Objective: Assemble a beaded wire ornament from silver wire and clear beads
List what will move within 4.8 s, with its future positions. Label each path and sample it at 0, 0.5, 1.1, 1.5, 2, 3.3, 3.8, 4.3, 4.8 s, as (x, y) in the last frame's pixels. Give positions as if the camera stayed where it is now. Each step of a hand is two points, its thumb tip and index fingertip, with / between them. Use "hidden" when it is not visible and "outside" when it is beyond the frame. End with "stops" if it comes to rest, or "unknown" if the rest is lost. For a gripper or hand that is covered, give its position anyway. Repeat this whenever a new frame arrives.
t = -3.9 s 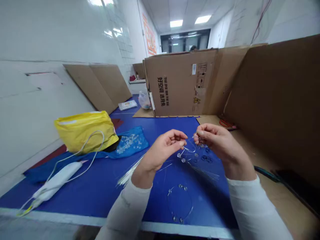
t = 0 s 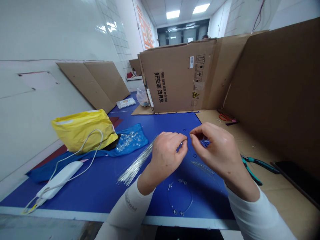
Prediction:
silver wire ornament with clear beads: (187, 142) (189, 143) (180, 155) (181, 155) (181, 155) (181, 153) (177, 147) (179, 148) (181, 146)
left hand: (185, 140)/(186, 144) (181, 139)/(185, 142) (184, 136)/(182, 142) (186, 138)/(182, 147) (187, 138)/(182, 143) (186, 137)/(183, 142) (180, 131)/(179, 136) (180, 132)/(179, 137) (181, 132)/(179, 139)
right hand: (194, 135)/(192, 138) (194, 133)/(192, 137) (196, 130)/(193, 133) (192, 134)/(191, 138) (192, 135)/(191, 141) (189, 134)/(190, 138) (185, 134)/(184, 136) (186, 136)/(186, 139) (187, 137)/(188, 140)

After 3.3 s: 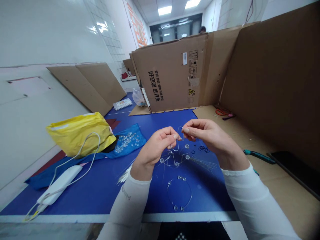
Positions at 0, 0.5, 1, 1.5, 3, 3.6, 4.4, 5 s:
silver wire ornament with clear beads: (177, 151) (172, 145) (174, 145) (176, 144) (179, 141) (182, 141) (177, 148) (175, 150)
left hand: (181, 134)/(179, 140) (174, 129)/(174, 134) (175, 130)/(174, 135) (175, 130)/(174, 137) (175, 133)/(177, 139) (177, 137)/(180, 141) (178, 133)/(177, 138) (178, 133)/(177, 138)

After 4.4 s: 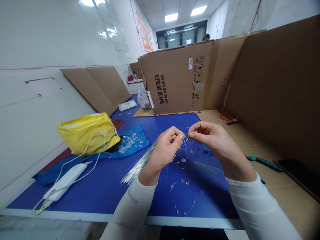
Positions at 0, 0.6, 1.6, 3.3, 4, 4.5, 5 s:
silver wire ornament with clear beads: (182, 150) (181, 152) (180, 153) (185, 149) (189, 156) stops
left hand: (184, 135)/(182, 140) (183, 135)/(183, 140) (183, 139)/(183, 143) (187, 139)/(191, 141) (193, 143)/(193, 149) (188, 139)/(190, 144) (190, 141)/(192, 144)
right hand: (188, 134)/(190, 135) (187, 134)/(189, 135) (188, 134)/(188, 138) (235, 155)/(230, 154) (197, 140)/(198, 145) (196, 145)/(195, 148) (198, 144)/(198, 149)

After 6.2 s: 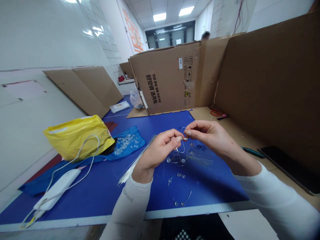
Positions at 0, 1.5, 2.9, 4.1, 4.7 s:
silver wire ornament with clear beads: (181, 150) (179, 154) (189, 153) (187, 153) (185, 151)
left hand: (183, 137)/(185, 140) (183, 135)/(180, 142) (190, 141)/(190, 142) (189, 140)/(190, 141) (187, 139)/(187, 140)
right hand: (184, 132)/(185, 135) (184, 139)/(186, 140) (196, 139)/(198, 140) (194, 139)/(196, 141) (192, 138)/(193, 140)

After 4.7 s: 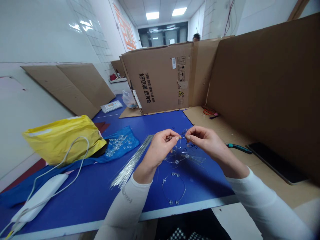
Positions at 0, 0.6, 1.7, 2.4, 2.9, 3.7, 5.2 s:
silver wire ornament with clear beads: (178, 150) (178, 149) (178, 147) (177, 144) (176, 146) (176, 148) (165, 139)
green-handled needle-nose pliers: (230, 146) (230, 146) (230, 146) (230, 146) (230, 146) (230, 146) (223, 145)
left hand: (180, 138)/(181, 139) (179, 136)/(178, 138) (179, 134)/(178, 134) (177, 135)/(179, 134) (180, 134)/(179, 134) (180, 136)/(181, 136) (165, 127)/(167, 128)
right hand: (186, 136)/(186, 138) (185, 135)/(186, 136) (184, 130)/(186, 131) (184, 131)/(185, 131) (181, 132)/(182, 132) (179, 132)/(181, 133) (227, 145)/(220, 146)

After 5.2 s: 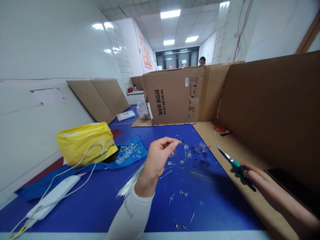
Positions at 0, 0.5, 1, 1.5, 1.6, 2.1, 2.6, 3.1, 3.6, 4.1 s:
green-handled needle-nose pliers: (237, 167) (211, 158) stops
right hand: (242, 167)/(234, 167) (213, 166)/(211, 154) (212, 165)/(212, 151) (212, 165)/(212, 151) (212, 165)/(212, 152) (211, 165)/(211, 152) (212, 165)/(211, 154) (211, 165)/(211, 155) (209, 163)/(207, 157) (209, 163)/(206, 158)

